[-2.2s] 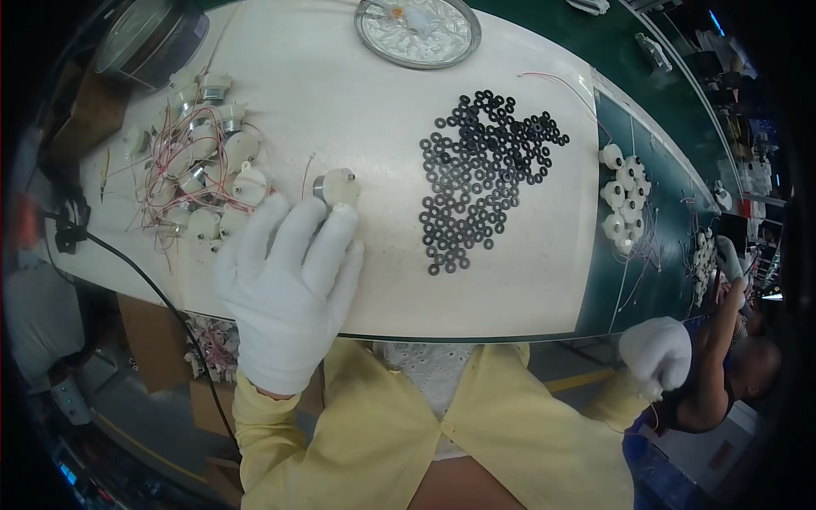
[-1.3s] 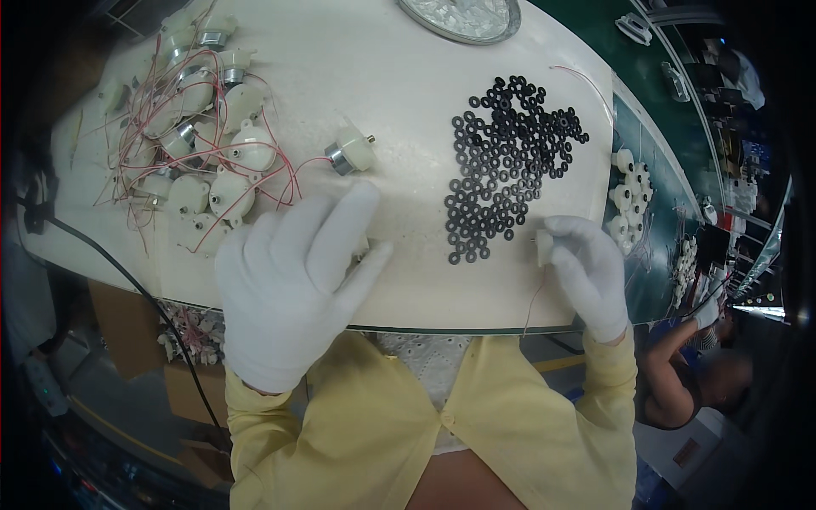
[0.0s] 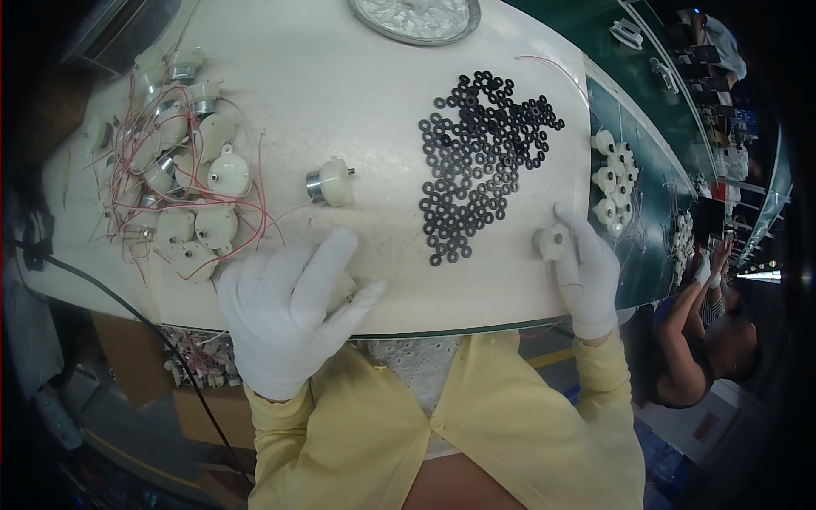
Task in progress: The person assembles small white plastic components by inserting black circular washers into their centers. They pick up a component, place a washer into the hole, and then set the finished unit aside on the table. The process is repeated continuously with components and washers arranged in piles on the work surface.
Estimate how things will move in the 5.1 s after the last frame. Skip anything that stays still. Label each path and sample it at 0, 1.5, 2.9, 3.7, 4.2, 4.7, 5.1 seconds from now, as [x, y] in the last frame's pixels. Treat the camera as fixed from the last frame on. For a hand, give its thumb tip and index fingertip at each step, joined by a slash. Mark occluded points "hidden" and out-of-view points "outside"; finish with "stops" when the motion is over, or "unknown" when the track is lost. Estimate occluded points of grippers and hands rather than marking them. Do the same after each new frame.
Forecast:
white plastic motor with wires: [552, 242] [615, 226] stops
white plastic motor with wires: [340, 291] [325, 303] [596, 361] [534, 227] [509, 227] [523, 259] [549, 249]
white plastic motor with wires: [331, 184] [331, 184] [323, 186] [353, 263] [356, 263] [353, 264] [342, 267]
left hand: [350, 286]/[339, 235] [327, 294]/[292, 242] [343, 274]/[324, 211] [341, 281]/[346, 223] [343, 280]/[348, 221] [338, 280]/[342, 222] [325, 280]/[331, 225]
right hand: [560, 236]/[560, 208] [642, 212]/[658, 181] [632, 368]/[572, 406] [539, 226]/[530, 196] [503, 238]/[512, 202] [519, 270]/[531, 246] [559, 239]/[561, 219]

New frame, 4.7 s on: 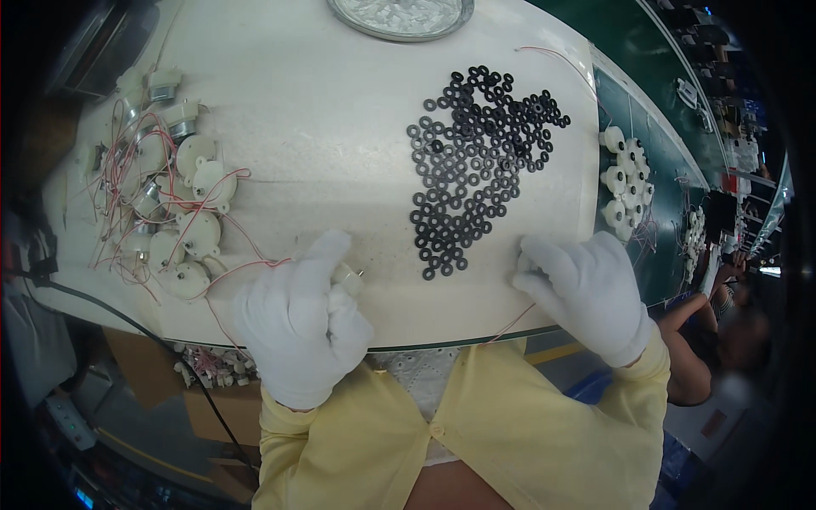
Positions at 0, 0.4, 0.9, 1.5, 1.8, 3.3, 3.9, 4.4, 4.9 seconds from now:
white plastic motor with wires: [527, 264] [560, 250] [565, 257] [640, 211] [636, 209] [649, 214] stops
white plastic motor with wires: [345, 278] [333, 280] [314, 275] [305, 272] [306, 270] [535, 253] [511, 265] [480, 274] [507, 274]
white plastic motor with wires: [187, 279] [187, 279] [187, 279] [187, 279] [187, 279] [203, 280] [250, 288] stops
left hand: [333, 293]/[334, 235] [320, 293]/[323, 237] [298, 290]/[303, 233] [290, 282]/[298, 231] [289, 280]/[294, 226] [219, 263]/[191, 248] [267, 264]/[248, 255] stops
right hand: [522, 277]/[534, 253] [566, 241]/[567, 221] [540, 266]/[567, 232] [637, 224]/[642, 196] [634, 222]/[644, 192] [536, 257]/[546, 219] [521, 279]/[516, 245] [489, 286]/[485, 263] [530, 289]/[511, 274]

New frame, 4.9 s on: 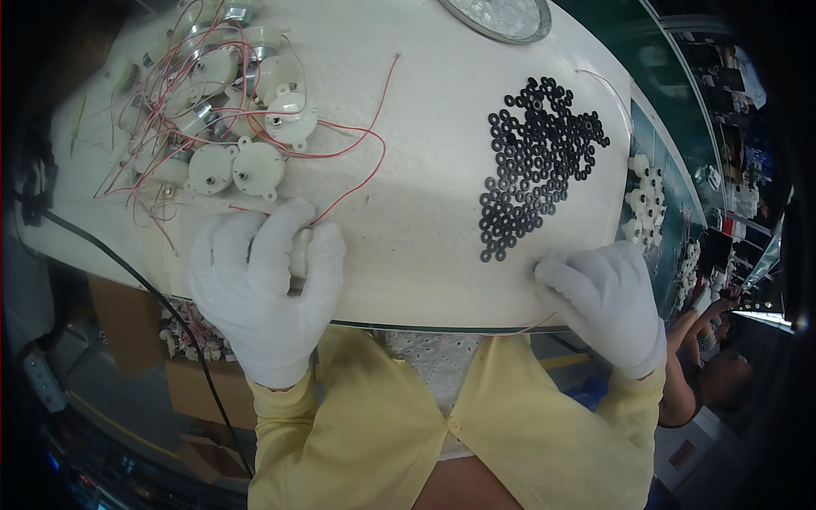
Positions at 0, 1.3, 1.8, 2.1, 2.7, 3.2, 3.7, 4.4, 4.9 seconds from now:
white plastic motor with wires: [543, 270] [570, 249] [570, 249] [570, 249] [650, 267] [651, 257] stops
white plastic motor with wires: [300, 252] [300, 251] [300, 251] [300, 251] [300, 251] [300, 251] [300, 252] [301, 253] [373, 294]
right hand: [560, 288]/[549, 270] [614, 269]/[622, 250] [612, 264]/[617, 248] [591, 276]/[616, 243] [630, 271]/[653, 249] [693, 302]/[739, 257] [647, 197]/[669, 159] [357, 272]/[308, 222] [376, 303]/[326, 230]

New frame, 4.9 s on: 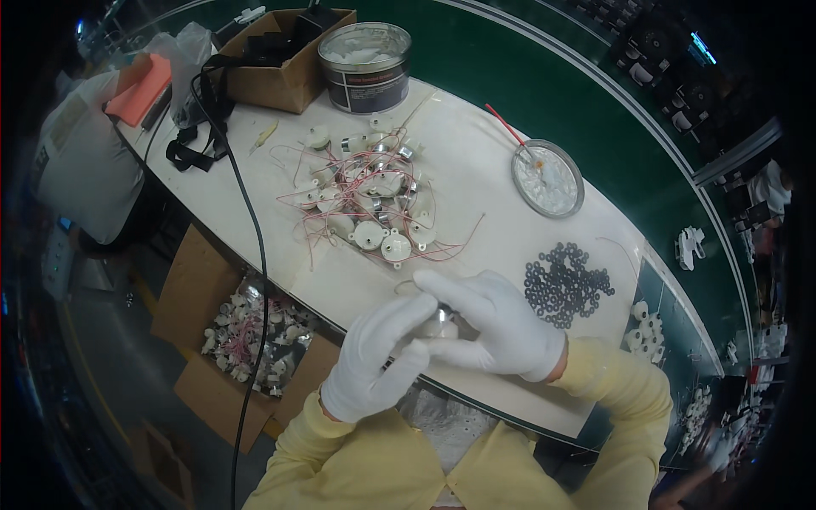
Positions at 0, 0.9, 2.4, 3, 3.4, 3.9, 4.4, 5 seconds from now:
white plastic motor with wires: [437, 325] [591, 367] [559, 337] [566, 364] [585, 360] [599, 390] [652, 404] [647, 389]
white plastic motor with wires: [396, 247] [420, 284] [420, 298] [429, 295] [423, 298] [397, 290] [380, 283] [369, 315]
left hand: [427, 350]/[429, 306] [416, 291]/[425, 271] [424, 310]/[439, 281] [422, 311]/[438, 281] [412, 306]/[430, 278] [388, 295]/[406, 268] [374, 285]/[387, 255] [368, 315]/[350, 277]
right hand: [431, 344]/[423, 288] [576, 375]/[594, 369] [553, 362]/[561, 328] [563, 386]/[570, 366] [578, 388]/[574, 368] [577, 405]/[602, 382] [629, 413]/[652, 390] [648, 430]/[670, 411]

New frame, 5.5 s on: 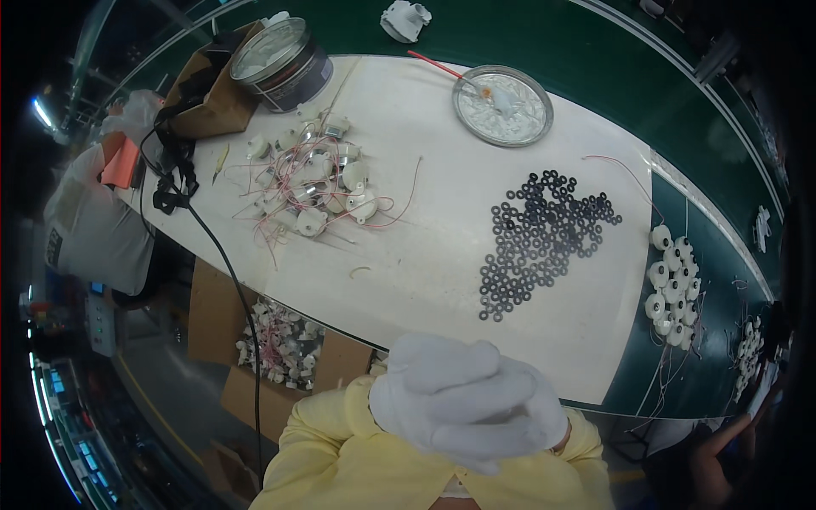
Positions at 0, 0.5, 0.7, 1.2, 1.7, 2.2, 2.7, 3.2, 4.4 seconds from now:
white plastic motor with wires: [439, 337] [566, 351] [584, 351] [577, 362] [555, 307] [543, 295] [539, 316] [540, 313] [564, 319]
white plastic motor with wires: [362, 204] [364, 201] [388, 231] [387, 261] [397, 266] stops
left hand: [529, 408]/[549, 377] [364, 208]/[362, 186] [384, 233]/[394, 205] [390, 262]/[388, 226] [392, 272]/[393, 231] [393, 275]/[396, 237] [393, 276]/[396, 237] [394, 270]/[395, 234] [389, 275]/[394, 235]
right hand: [487, 426]/[444, 373] [550, 380]/[564, 329] [575, 378]/[588, 326] [578, 375]/[582, 347] [564, 317]/[565, 288] [551, 316]/[555, 278] [553, 338]/[547, 307] [544, 332]/[542, 303] [563, 326]/[582, 315]

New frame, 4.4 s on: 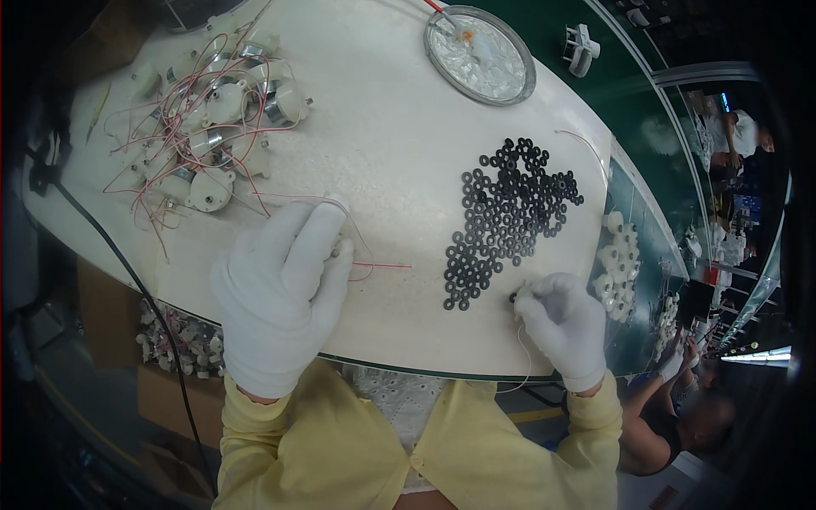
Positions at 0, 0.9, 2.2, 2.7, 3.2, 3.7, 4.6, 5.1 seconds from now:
white plastic motor with wires: [524, 298] [561, 287] [631, 288] [624, 276] [637, 277] stops
white plastic motor with wires: [338, 247] [325, 250] [269, 242] [225, 272] [277, 404] [277, 415] [516, 403] [579, 401]
left hand: [322, 254]/[337, 203] [327, 246]/[336, 201] [262, 251]/[270, 203] [233, 278]/[225, 228] [293, 413]/[246, 375] [280, 421]/[245, 395] [263, 24]/[246, 13] [290, 166]/[293, 124]
right hand: [517, 302]/[536, 291] [558, 317]/[554, 298] [622, 301]/[634, 271] [634, 290]/[642, 266] [646, 292]/[649, 274] [649, 313]/[655, 295] [559, 356]/[475, 415] [599, 409]/[553, 403]

